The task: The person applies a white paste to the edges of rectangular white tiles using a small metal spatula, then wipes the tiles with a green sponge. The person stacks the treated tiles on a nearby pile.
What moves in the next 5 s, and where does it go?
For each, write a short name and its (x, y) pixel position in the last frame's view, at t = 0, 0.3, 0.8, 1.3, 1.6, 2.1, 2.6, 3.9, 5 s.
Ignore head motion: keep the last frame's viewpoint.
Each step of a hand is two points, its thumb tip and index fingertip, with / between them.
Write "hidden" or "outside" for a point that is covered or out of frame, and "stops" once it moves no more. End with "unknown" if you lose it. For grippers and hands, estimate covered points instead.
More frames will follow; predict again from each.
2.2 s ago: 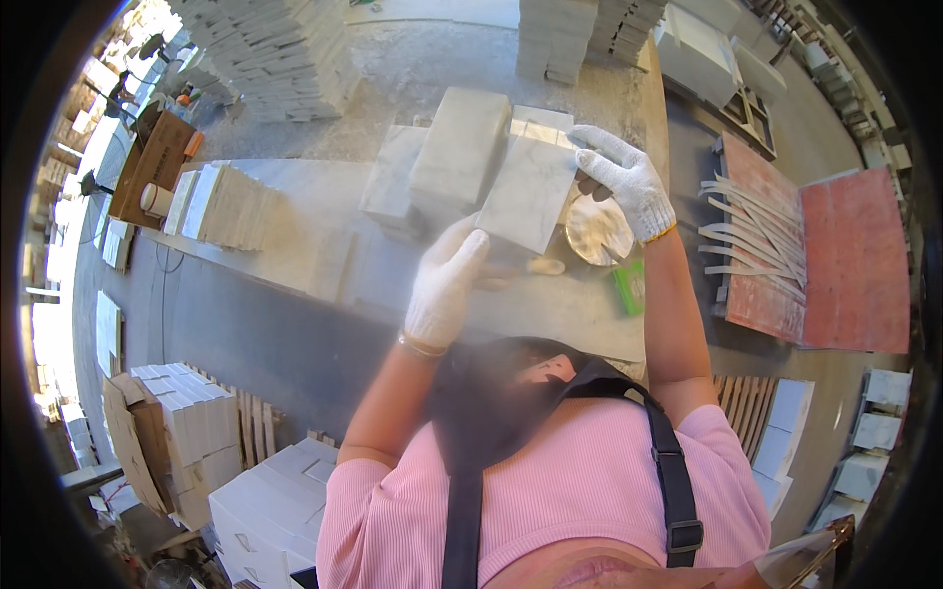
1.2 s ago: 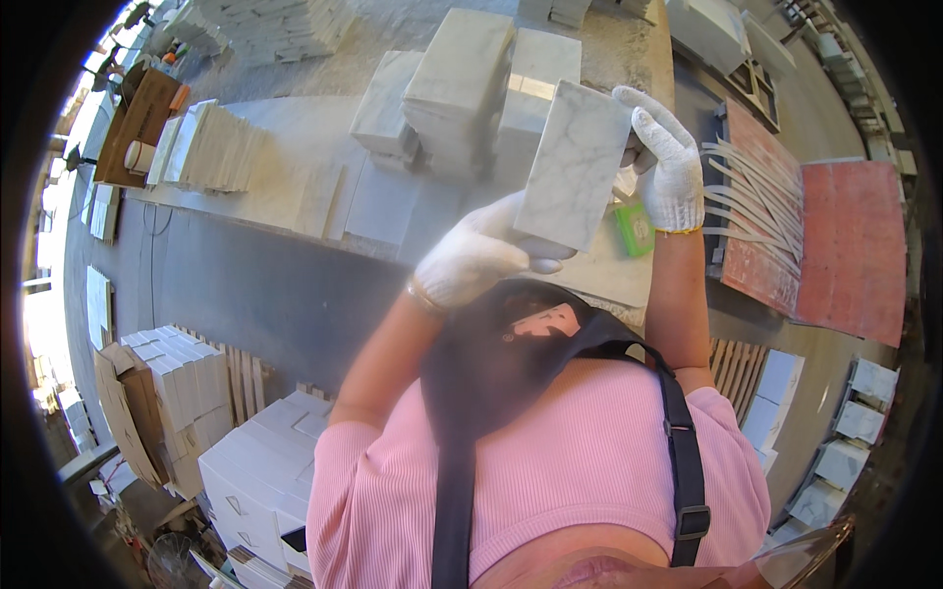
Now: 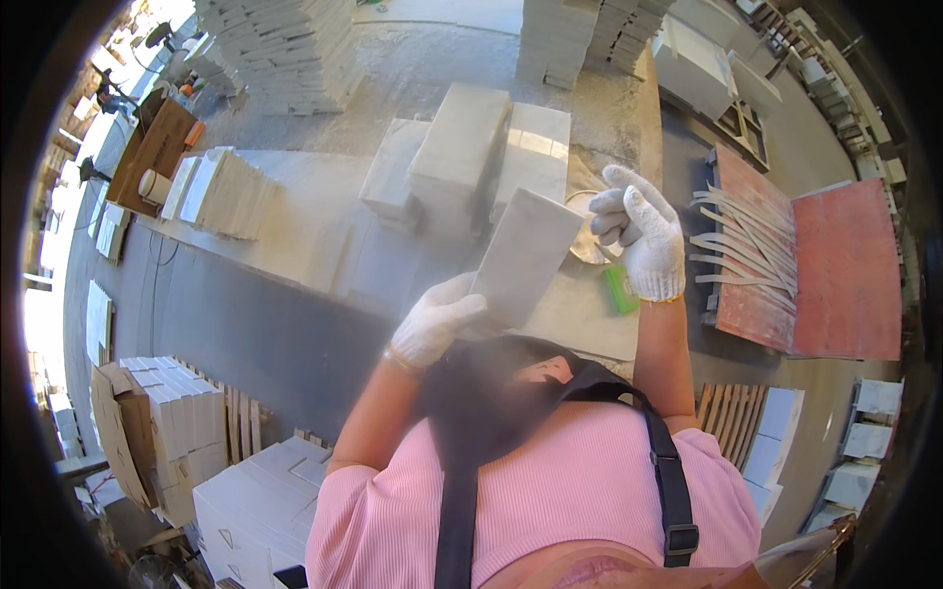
white marble tile: (523, 258) (443, 295) (437, 288) (433, 285) (439, 281) (437, 278) (434, 277) (431, 267) (431, 267)
white marble tile: (535, 153) (535, 153) (535, 153) (535, 153) (535, 153) (535, 153) (535, 153) (535, 153) (518, 208)
left hand: (481, 296)/(496, 281) (415, 321)/(430, 311) (416, 316)/(422, 311) (440, 303)/(411, 272) (456, 290)/(425, 255) (447, 295)/(420, 258) (443, 289)/(419, 258) (494, 251)/(476, 206) (506, 247)/(477, 192)
right hand: (635, 190)/(611, 174) (649, 191)/(627, 173) (651, 190)/(629, 173) (637, 193)/(616, 179) (630, 195)/(614, 182) (533, 187)/(519, 142) (529, 253)/(511, 197) (595, 220)/(595, 190) (580, 306)/(584, 252)

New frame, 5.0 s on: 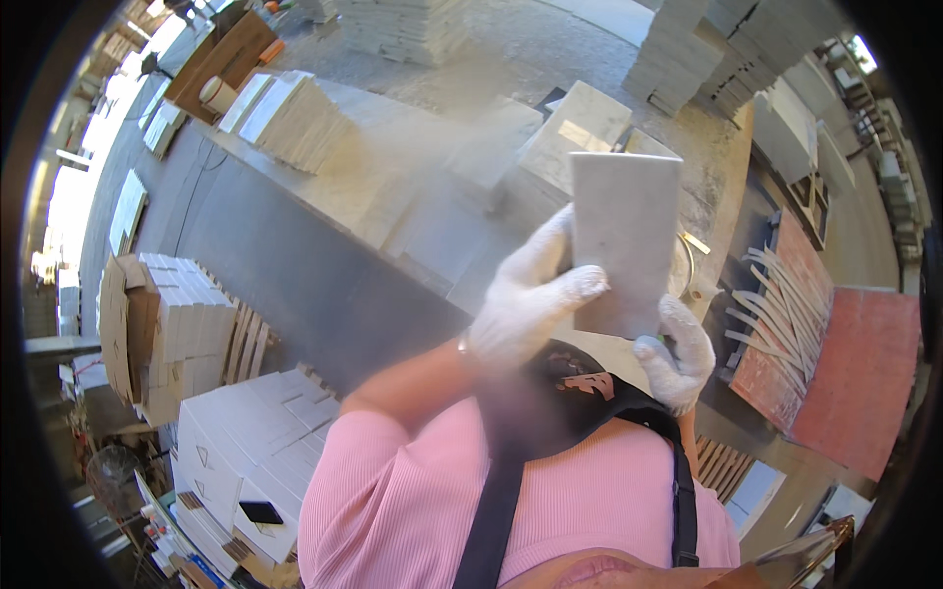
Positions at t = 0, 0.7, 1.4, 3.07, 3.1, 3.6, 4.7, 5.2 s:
white marble tile: (623, 243) (379, 208) (387, 204) stops
white marble tile: (653, 144) (653, 144) (653, 144) (646, 264) (645, 266) (571, 285) (448, 235) (448, 235)
left hand: (595, 275)/(575, 203) (361, 198)/(359, 189) (439, 225)/(437, 206) (590, 304)/(591, 263) (589, 305)/(590, 264) (517, 303)/(524, 276) (461, 283)/(452, 266) (511, 281)/(513, 264)
right hand: (636, 346)/(658, 297) (685, 267)/(687, 239) (600, 242)/(606, 181) (683, 245)/(702, 202) (684, 247)/(704, 203) (669, 275)/(677, 225) (664, 195)/(670, 163) (604, 243)/(608, 186)

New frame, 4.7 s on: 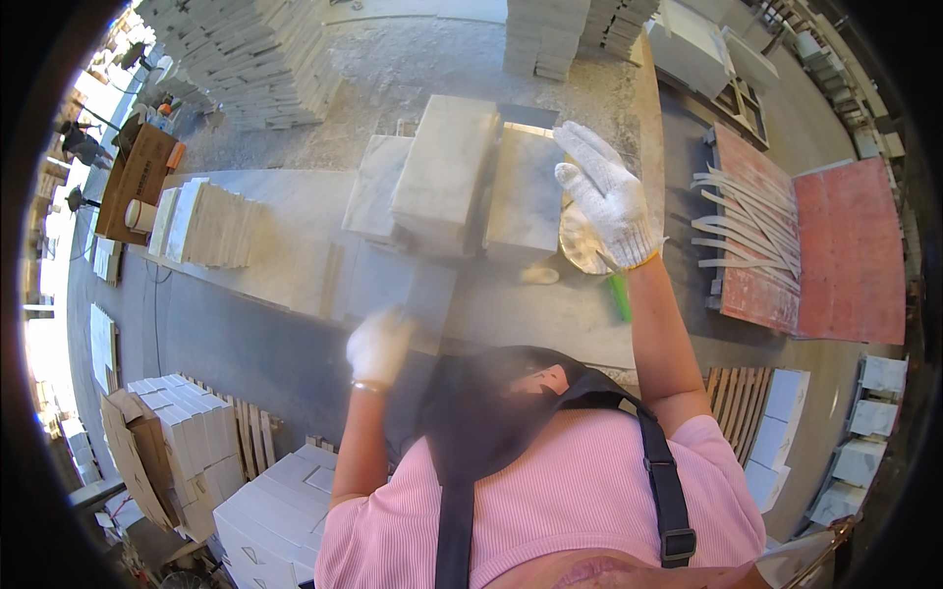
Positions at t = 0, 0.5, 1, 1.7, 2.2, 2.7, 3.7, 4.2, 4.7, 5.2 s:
white marble tile: (525, 188) (525, 188) (523, 188) (532, 229) (560, 264) (594, 284) (569, 281) (445, 315) (427, 307) (428, 300)
left hand: (409, 323)/(396, 309) (447, 309)/(446, 290) (495, 278)/(474, 231) (495, 289)/(484, 247) (530, 323)/(515, 266) (550, 326)/(556, 280) (538, 323)/(540, 278) (416, 348)/(417, 315) (409, 330)/(407, 307) (415, 332)/(399, 303)
right hand: (563, 173)/(561, 137) (517, 245)/(500, 187) (556, 157)/(552, 124) (570, 180)/(565, 149) (609, 213)/(596, 185) (669, 232)/(631, 210) (607, 259)/(613, 203) (628, 249)/(635, 194) (613, 235)/(616, 186) (513, 203)/(515, 146)

